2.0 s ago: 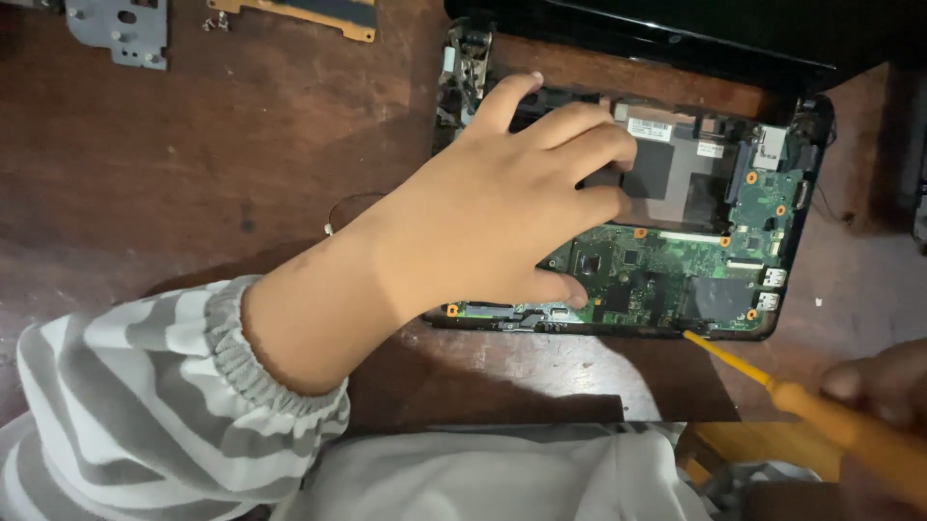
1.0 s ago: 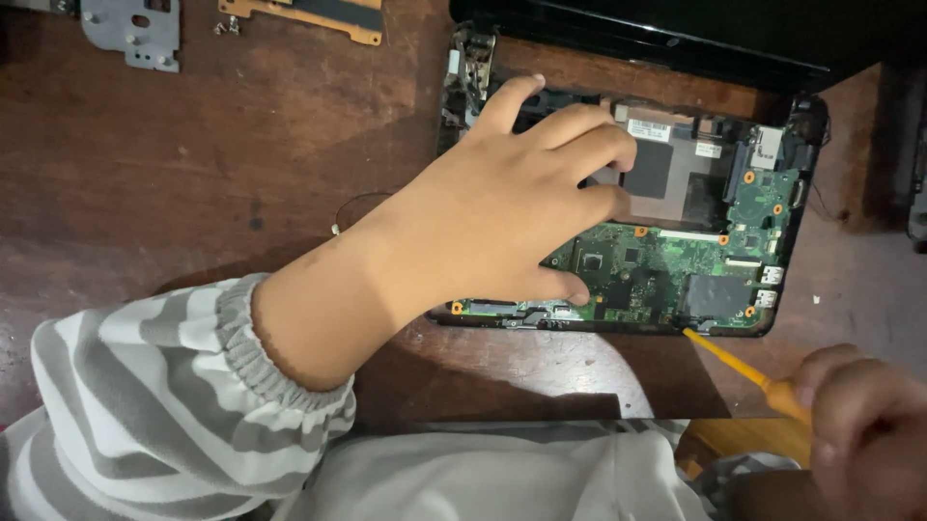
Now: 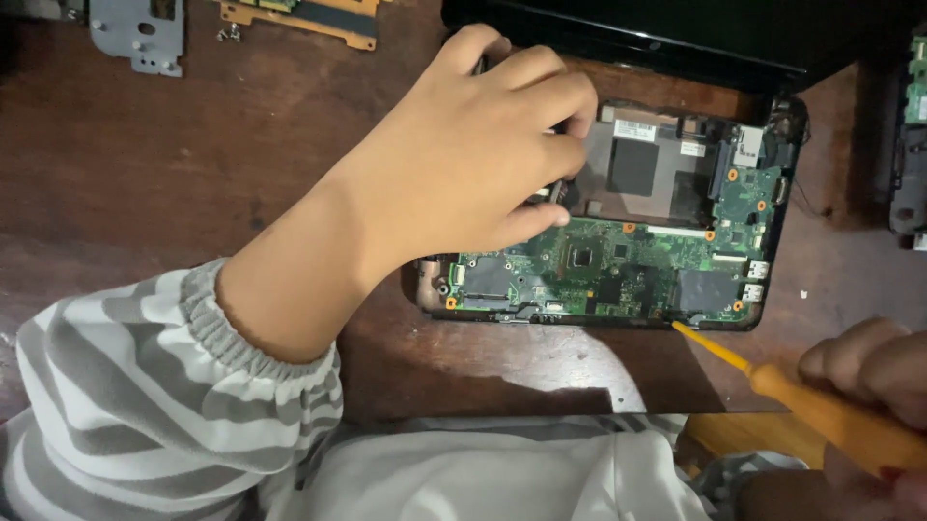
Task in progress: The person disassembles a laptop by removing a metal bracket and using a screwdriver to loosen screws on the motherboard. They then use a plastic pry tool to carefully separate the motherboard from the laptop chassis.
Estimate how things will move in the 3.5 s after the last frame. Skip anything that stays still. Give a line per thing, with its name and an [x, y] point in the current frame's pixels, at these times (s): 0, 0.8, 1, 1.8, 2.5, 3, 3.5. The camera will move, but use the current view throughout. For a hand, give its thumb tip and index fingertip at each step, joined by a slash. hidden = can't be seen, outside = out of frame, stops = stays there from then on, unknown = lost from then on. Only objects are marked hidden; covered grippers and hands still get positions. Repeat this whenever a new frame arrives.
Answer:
yellow screwdriver with red cap: [800, 397] [819, 369] [814, 369] [809, 354] [814, 363] [813, 362] [819, 354]
left hand: [554, 212]/[547, 165] [564, 193]/[545, 149] [560, 210]/[544, 145] [554, 225]/[540, 143] [556, 222]/[569, 107] [555, 221]/[573, 116] [560, 225]/[573, 116]
right hand: [911, 466]/[866, 413] outside/[912, 372] outside/[911, 375] outside/[896, 422] [907, 382]/[858, 362] [903, 391]/[893, 351] outside/[887, 357]

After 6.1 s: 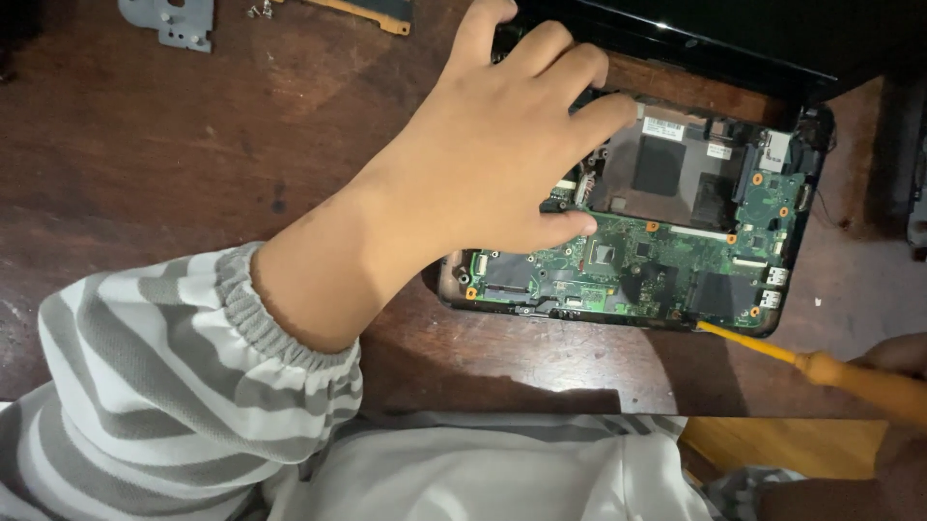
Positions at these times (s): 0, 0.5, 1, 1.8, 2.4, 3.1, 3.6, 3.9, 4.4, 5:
yellow screwdriver with red cap: [837, 373] [846, 353] [854, 334] [842, 284] [743, 269] [818, 281] [847, 263] [919, 263] [847, 235] [855, 253]
opened black laptop: [645, 184] [650, 181] [677, 141] stops
left hand: [582, 218]/[612, 112] [585, 215]/[618, 108] [646, 274]/[704, 257] [652, 314]/[684, 298] outside outside/[8, 105] [540, 248]/[528, 156] [584, 245]/[617, 151] [605, 195]/[604, 151] [610, 162]/[613, 145]

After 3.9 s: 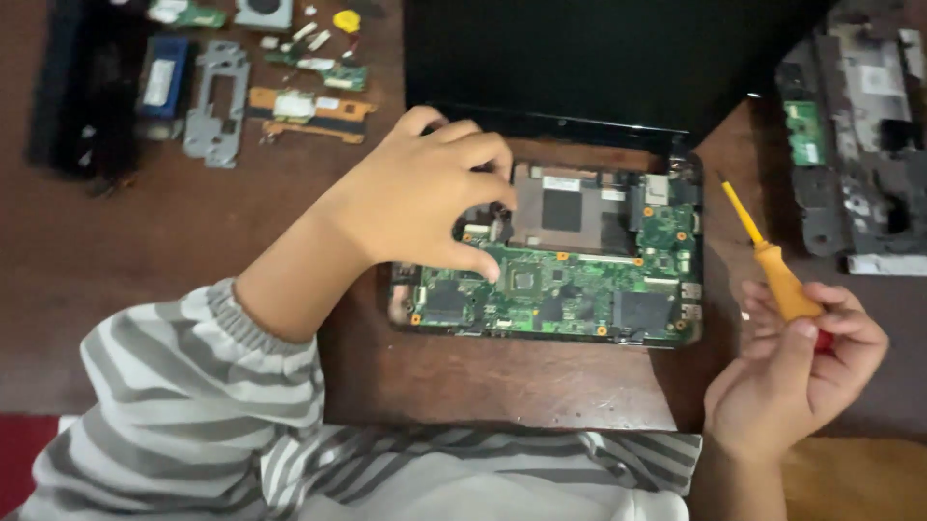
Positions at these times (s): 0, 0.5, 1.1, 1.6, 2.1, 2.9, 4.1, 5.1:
yellow screwdriver with red cap: [773, 268] [708, 252] [717, 266] hidden hidden hidden hidden hidden
left hand: [492, 279]/[506, 208] [497, 239]/[493, 208] [491, 214]/[491, 201] [496, 225]/[505, 180] [510, 246]/[511, 171] [508, 216]/[490, 197] [495, 199]/[494, 198] [437, 220]/[422, 228]
right hand: [801, 317]/[826, 327] [737, 278]/[750, 282] [681, 160]/[665, 155] [612, 228]/[661, 173] [639, 211]/[649, 173] [638, 205]/[648, 175] stops

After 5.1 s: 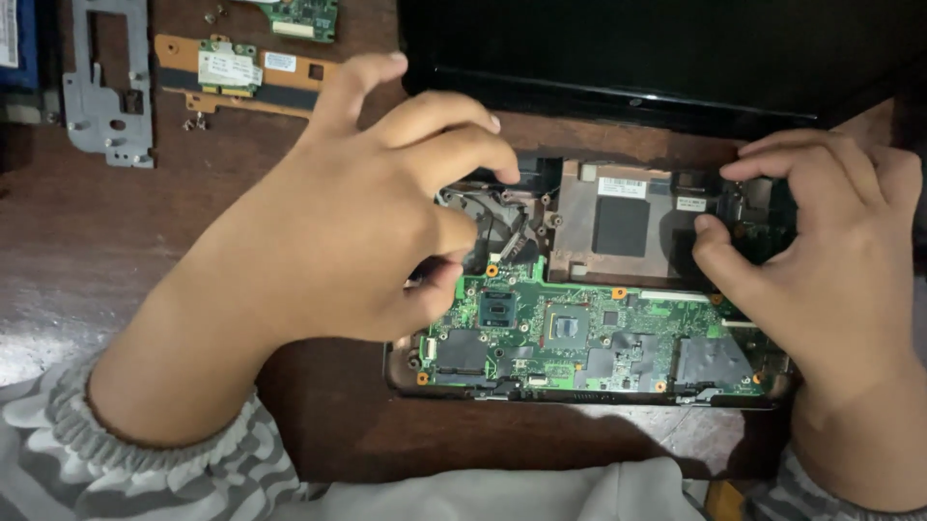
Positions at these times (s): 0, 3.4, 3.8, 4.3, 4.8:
yellow screwdriver with red cap: hidden [689, 456] [662, 443] stops
left hand: [453, 260]/[431, 266] [472, 434]/[482, 369] [455, 414]/[461, 376] stops
right hand: [712, 217]/[738, 179] [796, 520]/[665, 435] [667, 447]/[625, 402] [641, 468]/[621, 399] outside/[630, 423]

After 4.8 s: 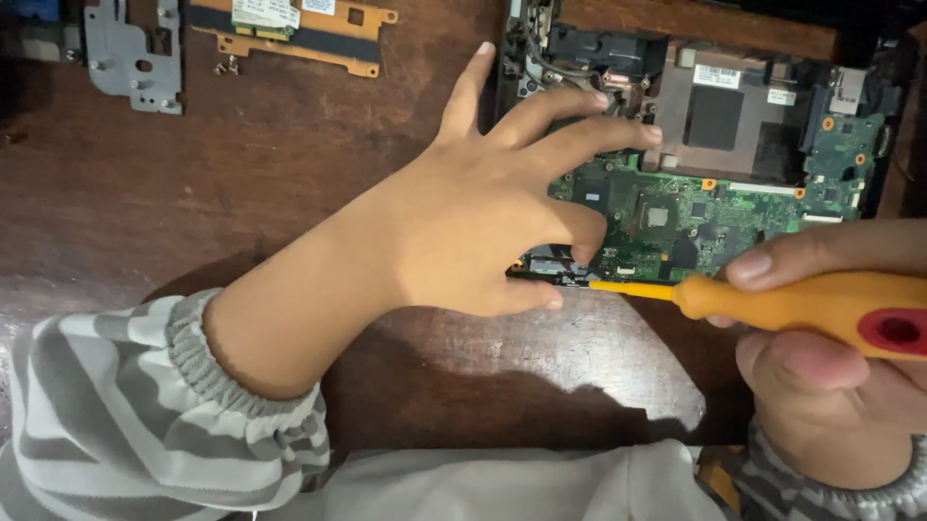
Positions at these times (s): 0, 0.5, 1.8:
yellow screwdriver with red cap: [775, 305] [759, 330] [727, 296]
right hand: [794, 350]/[741, 295] [691, 372]/[763, 289] [895, 372]/[780, 370]

